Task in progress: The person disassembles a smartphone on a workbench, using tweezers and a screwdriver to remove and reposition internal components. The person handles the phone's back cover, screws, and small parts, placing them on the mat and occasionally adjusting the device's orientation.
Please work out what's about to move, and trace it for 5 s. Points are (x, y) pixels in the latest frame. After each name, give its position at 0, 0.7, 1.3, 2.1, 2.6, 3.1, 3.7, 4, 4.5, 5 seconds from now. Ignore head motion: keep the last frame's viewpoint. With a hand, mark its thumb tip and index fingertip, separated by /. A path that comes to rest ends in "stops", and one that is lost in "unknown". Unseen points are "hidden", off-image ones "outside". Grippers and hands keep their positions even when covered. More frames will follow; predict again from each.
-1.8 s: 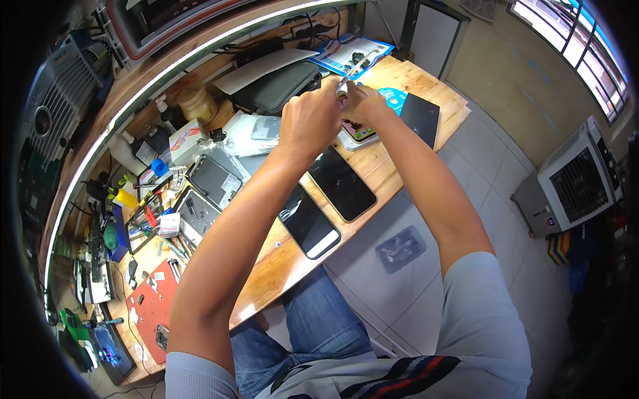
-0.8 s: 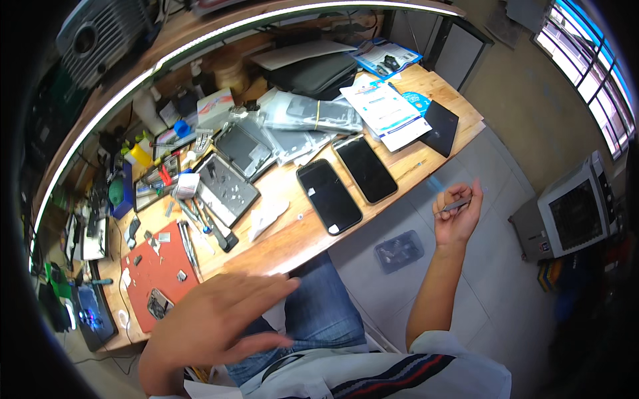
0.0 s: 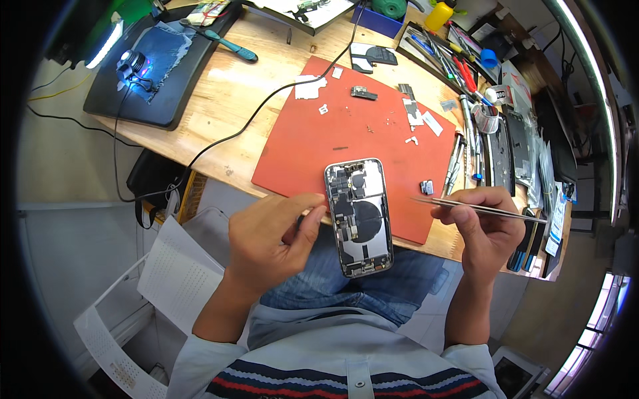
metal tweezers: (479, 209) (455, 164) (437, 167) (435, 173) (432, 167) (432, 167) (433, 166) (441, 165) (438, 175) (435, 173)
left hand: (316, 210)/(316, 198) (327, 195)/(332, 182) (326, 195)/(336, 178) (324, 205)/(338, 180) (325, 202)/(337, 178) (330, 201)/(334, 182) (323, 201)/(337, 180) stops
right hand: (454, 210)/(462, 196) (416, 169)/(423, 155) (398, 171)/(404, 160) (396, 175)/(403, 163) (388, 171)/(395, 160) (385, 169)/(393, 162) (382, 169)/(390, 164) (403, 168)/(409, 158) (400, 178)/(407, 167) (396, 173)/(403, 165)

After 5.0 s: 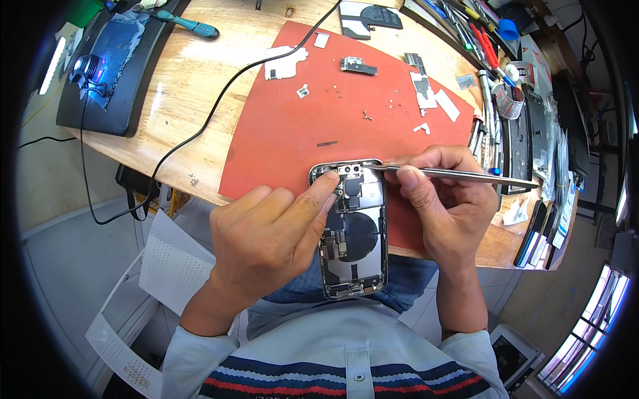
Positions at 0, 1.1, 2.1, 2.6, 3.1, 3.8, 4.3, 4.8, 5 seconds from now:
opened smartphone chassis: (352, 228) (354, 228) (357, 229) (357, 228) (357, 229) (353, 229) (358, 227) (364, 225) (367, 222)
metal tweezers: (452, 176) (451, 175) (437, 137) (442, 137) (457, 176) (457, 183) (458, 173) (451, 177) (504, 192)
thin dark strip: (326, 144) (326, 144) (326, 144) (334, 143) (349, 163) (352, 162) hidden hidden hidden
left hand: (315, 205)/(331, 176) (329, 217)/(332, 185) (341, 222)/(336, 185) (338, 224)/(337, 186) (339, 224)/(337, 182) (325, 171)/(328, 161) (321, 164)/(324, 162) stops
right hand: (403, 174)/(411, 162) (398, 175)/(409, 162) (370, 147)/(379, 130) (379, 145)/(388, 130) (388, 182)/(399, 167) (385, 182)/(397, 168) (390, 175)/(401, 162) (383, 180)/(393, 162) (465, 190)/(477, 175)

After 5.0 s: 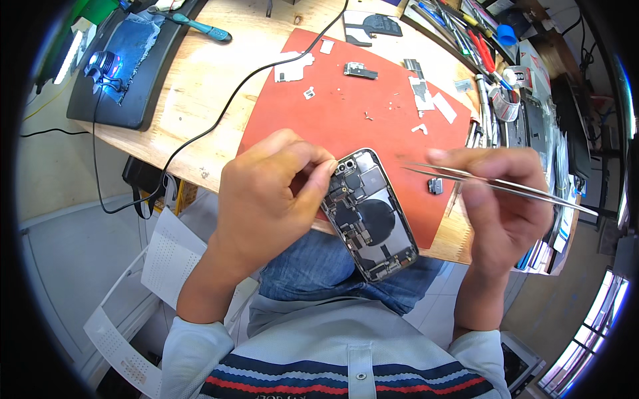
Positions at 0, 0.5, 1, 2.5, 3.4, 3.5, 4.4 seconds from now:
opened smartphone chassis: (367, 215) (369, 214) (369, 214) (366, 205) stops
metal tweezers: (496, 185) (495, 230) (453, 188) (376, 251) (370, 255) (368, 254) (363, 260)
left hand: (324, 166)/(323, 161) (288, 213)/(300, 201) (339, 247)/(341, 242) (338, 229)/(344, 195) (345, 233)/(355, 183) (345, 233)/(355, 185) (342, 232)/(348, 186)
right hand: (459, 183)/(470, 169) (466, 230)/(470, 227) (440, 195)/(444, 179) (384, 232)/(371, 192) (377, 241)/(366, 204) (375, 242)/(365, 204) (371, 245)/(362, 200)

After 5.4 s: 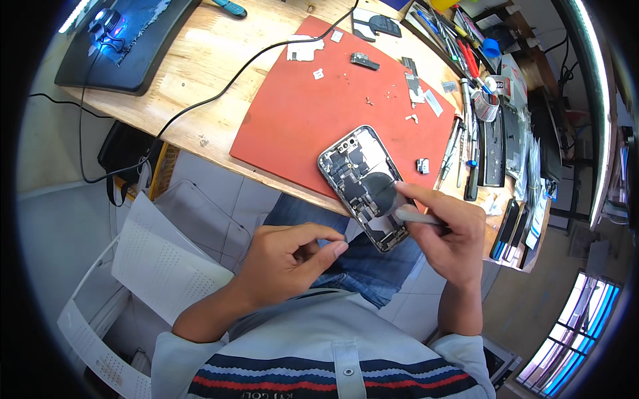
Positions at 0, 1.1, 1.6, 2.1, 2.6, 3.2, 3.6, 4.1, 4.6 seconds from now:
opened smartphone chassis: (366, 188) (333, 210) (343, 185) (349, 181) (301, 164) stops
metal tweezers: (417, 215) hidden (456, 187) stops
small silver and black phone module: (422, 166) (422, 166) (420, 163) (410, 164) (405, 159) (409, 160) (410, 162) (430, 152) (405, 147)
left hand: (341, 247)/(337, 241) (285, 217)/(261, 219) (306, 166)/(276, 158) (315, 154)/(299, 143) (399, 169)/(392, 149) (407, 168)/(402, 154) (402, 178)/(410, 155) (433, 166)/(424, 151) (409, 159)/(396, 146)
right hand: (405, 219)/(395, 185) (426, 179)/(433, 154) (418, 176)/(430, 163) (470, 204)/(478, 193) (475, 215)/(479, 210) stops

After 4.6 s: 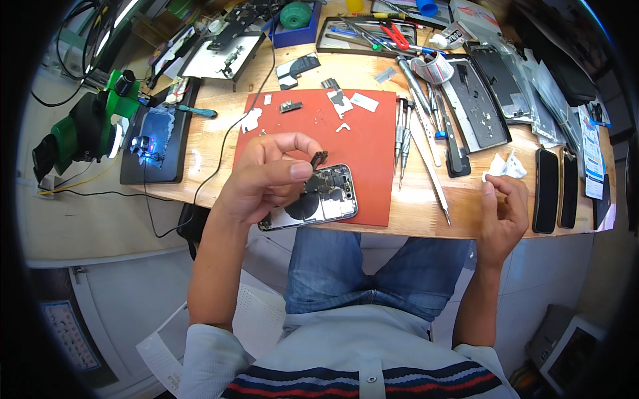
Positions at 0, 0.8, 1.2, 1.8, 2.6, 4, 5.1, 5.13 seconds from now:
small silver and black phone module: (318, 159) (336, 178) (340, 178) stops
left hand: (308, 168)/(318, 160) (331, 191)/(322, 172) (331, 192)/(322, 171) (331, 198)/(334, 168) (321, 218)/(332, 187) (325, 228)/(340, 188) (335, 196)/(331, 187) (334, 197)/(330, 189)
right hand: (488, 186)/(488, 182) (488, 185)/(489, 180) (489, 187)/(489, 179) (490, 187)/(489, 180) (418, 193)/(408, 172) (402, 206)/(370, 184) (461, 214)/(456, 194) (462, 213)/(458, 193)

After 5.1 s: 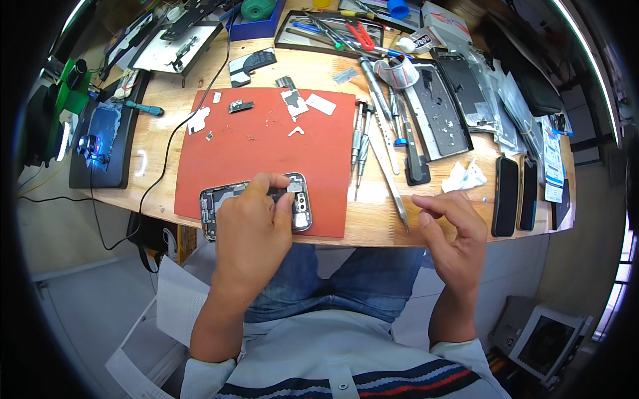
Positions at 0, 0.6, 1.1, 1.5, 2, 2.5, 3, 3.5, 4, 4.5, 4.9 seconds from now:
opened smartphone chassis: (256, 203) (256, 197) (258, 196) (261, 196) (257, 195) (262, 201) (263, 200) (269, 203) stops
small silver and black phone module: (295, 186) (299, 184) (298, 186) (298, 186) (302, 187) (297, 189) (296, 189) (262, 186) hidden hidden hidden
blue-capped screwdriver: (396, 121) (396, 121) (396, 111) (397, 115) (397, 115) (397, 114) (395, 108) (449, 55) (386, 121) (369, 142) (370, 140)
curled white label roll: (397, 73) (397, 73) (397, 73) (397, 73) (397, 73) (397, 73) (392, 62) (386, 49) (373, 79) stops
left hand: (285, 201)/(281, 193) (291, 193)/(285, 186) (291, 208)/(284, 182) (300, 204)/(294, 183) (299, 198)/(290, 183) (299, 199)/(289, 186) (300, 197)/(293, 189) (259, 192)/(253, 193) (234, 192)/(228, 196) (239, 148)/(240, 146) (238, 149)/(236, 147)
right hand: (421, 218)/(417, 198) (417, 153)/(415, 138) (404, 137)/(413, 132) (412, 131)/(409, 120) (408, 112)/(396, 99) (408, 107)/(398, 106) (411, 97)/(395, 97) (451, 58)/(449, 45) (373, 132)/(390, 99) (350, 162)/(364, 114) (352, 158)/(388, 73)

